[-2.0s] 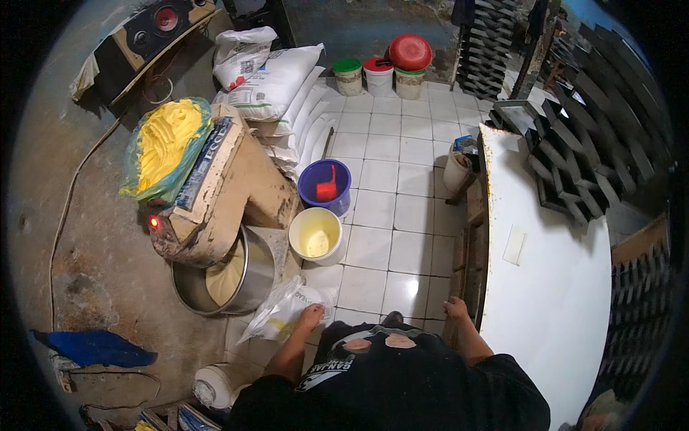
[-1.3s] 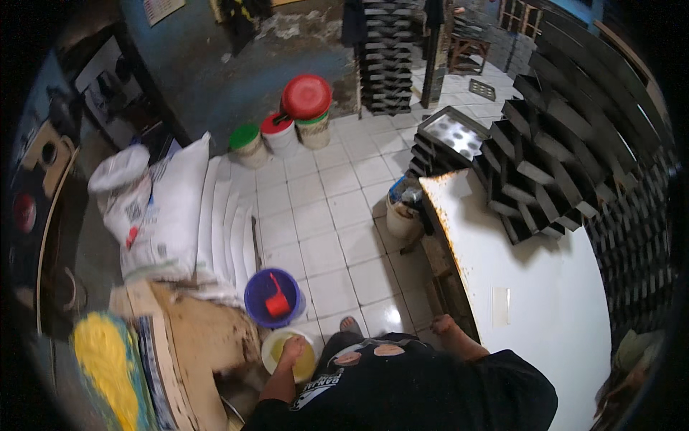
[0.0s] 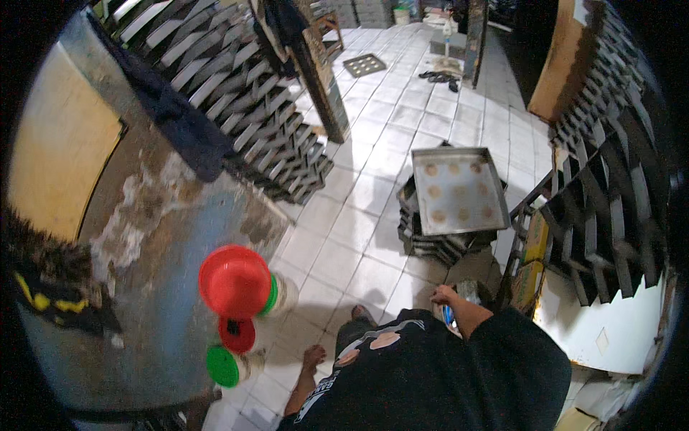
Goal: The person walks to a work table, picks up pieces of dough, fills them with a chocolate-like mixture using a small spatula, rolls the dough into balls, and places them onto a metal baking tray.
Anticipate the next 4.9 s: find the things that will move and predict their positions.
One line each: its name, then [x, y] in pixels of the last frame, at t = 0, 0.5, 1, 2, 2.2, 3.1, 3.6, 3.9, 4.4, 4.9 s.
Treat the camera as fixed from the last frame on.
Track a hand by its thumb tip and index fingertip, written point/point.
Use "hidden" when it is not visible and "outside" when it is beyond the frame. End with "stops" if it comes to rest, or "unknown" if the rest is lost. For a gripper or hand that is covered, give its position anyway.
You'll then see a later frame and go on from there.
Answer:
left hand: [319, 345]/[322, 346] [307, 211]/[310, 214] [348, 140]/[348, 145] [372, 58]/[372, 62] [372, 59]/[373, 62] [369, 30]/[369, 34] [362, 29]/[364, 31] [349, 15]/[349, 18] [331, 18]/[330, 21] [311, 18]/[310, 20]
right hand: [430, 302]/[432, 293] [403, 208]/[404, 209] [402, 118]/[406, 120] [442, 54]/[442, 56] [428, 33]/[429, 35] [409, 27]/[410, 28] [395, 20]/[397, 21] [386, 21]/[387, 22] [349, 13]/[351, 14] [329, 20]/[330, 21]

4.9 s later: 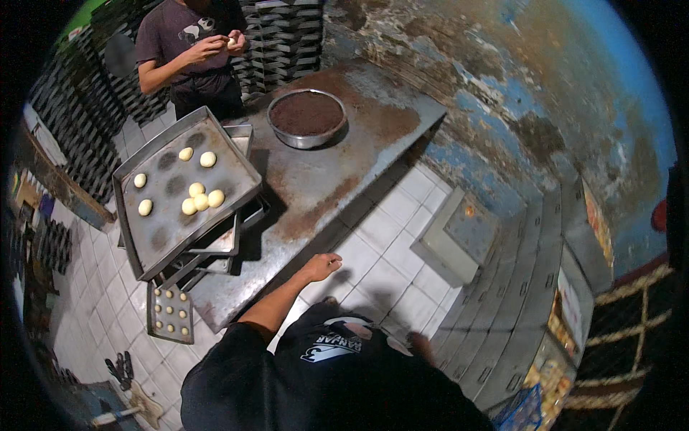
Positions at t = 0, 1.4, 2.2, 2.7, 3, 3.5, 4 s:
pale dough ball: [215, 198] [220, 190] [352, 122] [347, 162] [336, 137] [297, 144] [301, 160]
small metal spoon: hidden hidden [356, 104] [356, 104] [353, 111] [364, 116] [324, 124]
left hand: [340, 265]/[340, 260] [223, 212]/[211, 207] [342, 111]/[348, 119] [354, 165]/[346, 159] [351, 132]/[337, 126] [310, 139]/[300, 133] [313, 155]/[304, 151]
right hand: [406, 335]/[405, 335] [219, 188]/[216, 180] [359, 121]/[351, 122] [359, 155]/[356, 152] [351, 121]/[352, 119] [364, 121]/[365, 125] [329, 126]/[331, 129]

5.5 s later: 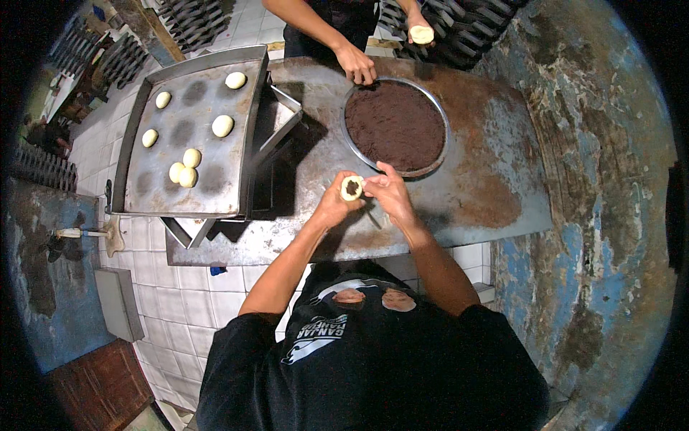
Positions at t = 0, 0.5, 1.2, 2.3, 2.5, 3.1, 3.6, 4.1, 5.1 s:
pale dough ball: [352, 187] [360, 206] [324, 254] [288, 246] [294, 235] [291, 239] hidden hidden hidden
left hand: [363, 203]/[358, 178] [378, 206]/[376, 203] [334, 264]/[332, 228] [271, 242]/[275, 204] [270, 236]/[277, 195] [270, 236]/[251, 197] [278, 235]/[291, 203] [225, 236]/[242, 212] [133, 272]/[128, 264]
right hand: [367, 185]/[375, 167] [384, 214]/[391, 187] [334, 256]/[327, 226] [292, 257]/[281, 235] [308, 244]/[291, 228] [317, 236]/[292, 237] [291, 269]/[301, 261] [232, 271]/[238, 256] [151, 181]/[149, 163]

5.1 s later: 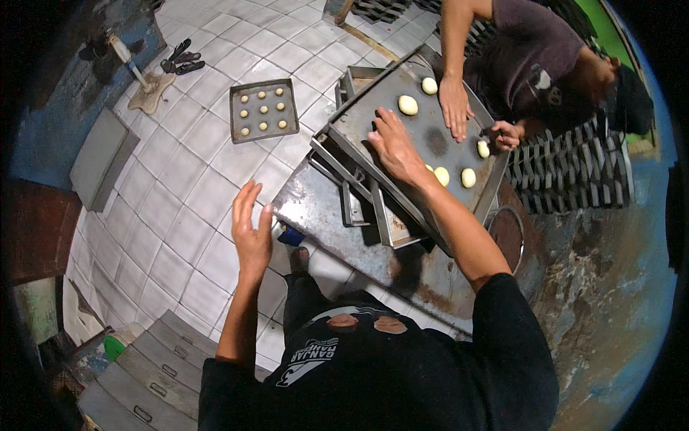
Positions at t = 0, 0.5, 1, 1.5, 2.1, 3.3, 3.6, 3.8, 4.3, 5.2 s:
pale dough ball: [426, 182] [426, 182] [426, 182] [426, 182] [432, 190] [487, 350] [444, 329] [433, 310] [471, 262] [475, 252]
small metal spoon: [461, 286] [461, 286] [461, 286] [461, 286] [461, 286] [461, 286] [461, 286] [461, 286] [479, 267] [464, 264]
left hand: [270, 205]/[260, 186] [261, 199]/[252, 178] [264, 205]/[256, 183] [248, 230]/[241, 212] [352, 203]/[361, 182] [490, 328]/[477, 333] [433, 323]/[432, 313] [429, 316]/[433, 307] [464, 269]/[470, 255] [468, 250]/[467, 240]
right hand: [370, 137]/[378, 118] [357, 118]/[371, 98] [370, 93]/[371, 90] [417, 64]/[411, 66] [436, 179]/[443, 181] [478, 346]/[476, 339] [445, 330]/[451, 321] [448, 306]/[450, 301] [478, 280]/[476, 280] [469, 283]/[473, 276]

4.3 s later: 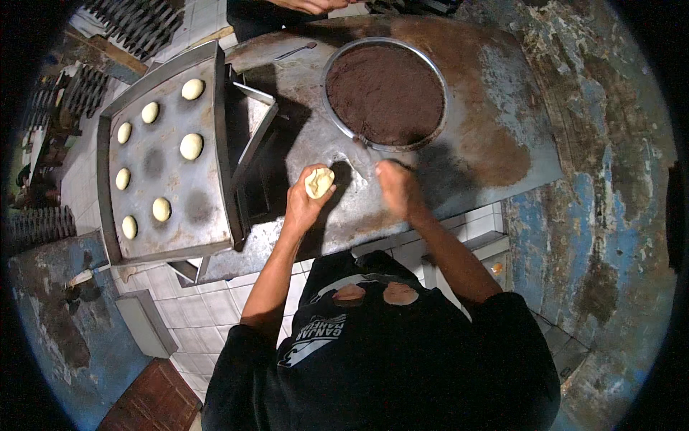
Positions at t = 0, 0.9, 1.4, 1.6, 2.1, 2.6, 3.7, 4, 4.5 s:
pale dough ball: [319, 182] [335, 151] [351, 197] [371, 209] [381, 244] [359, 266] [351, 278] [364, 267] [368, 265]
small metal spoon: [371, 153] [353, 166] [358, 179] stops
left hand: [333, 188]/[323, 167] [337, 152]/[323, 144] [375, 206]/[360, 186] [395, 219]/[388, 206] [397, 256]/[392, 216] [381, 270]/[371, 272] [360, 268]/[365, 272] [376, 261]/[381, 265] [379, 258]/[383, 255]
right hand: [377, 173]/[378, 173] [366, 189]/[363, 177] [378, 210]/[370, 179] [402, 218]/[398, 198] [396, 254]/[394, 251] [440, 198]/[440, 198] [452, 196]/[450, 192] [450, 186]/[451, 182] [448, 187]/[445, 183]

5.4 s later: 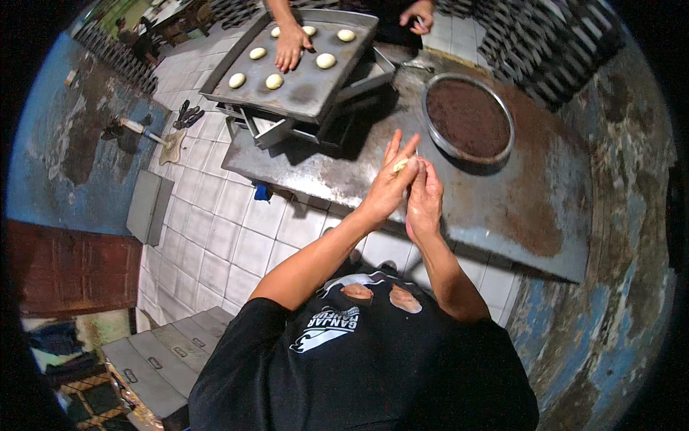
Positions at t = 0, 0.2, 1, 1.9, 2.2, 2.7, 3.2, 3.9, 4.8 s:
pale dough ball: [402, 166] [365, 152] hidden [300, 90] stops
pale dough ball: [273, 81] [273, 81] [273, 81] [266, 102] [326, 149] [357, 209] [387, 146] [422, 119] [411, 167]
small metal spoon: [418, 166] [418, 166] [418, 166] [418, 166] [418, 166] [418, 166] [423, 148] [427, 123] [431, 157]
left hand: [405, 157]/[416, 148] [360, 131]/[372, 119] [204, 124]/[213, 113] [244, 107]/[254, 100] [314, 122]/[321, 141] [367, 209]/[373, 203] [396, 156]/[398, 141] [422, 122]/[420, 108] [429, 176]/[425, 167]
right hand: [416, 165]/[406, 159] [369, 131]/[353, 131] [304, 102]/[313, 83] [263, 100]/[272, 94] [321, 148]/[325, 144] [370, 197]/[370, 193] [427, 162]/[426, 161] [426, 139]/[428, 132] [427, 177]/[444, 155]

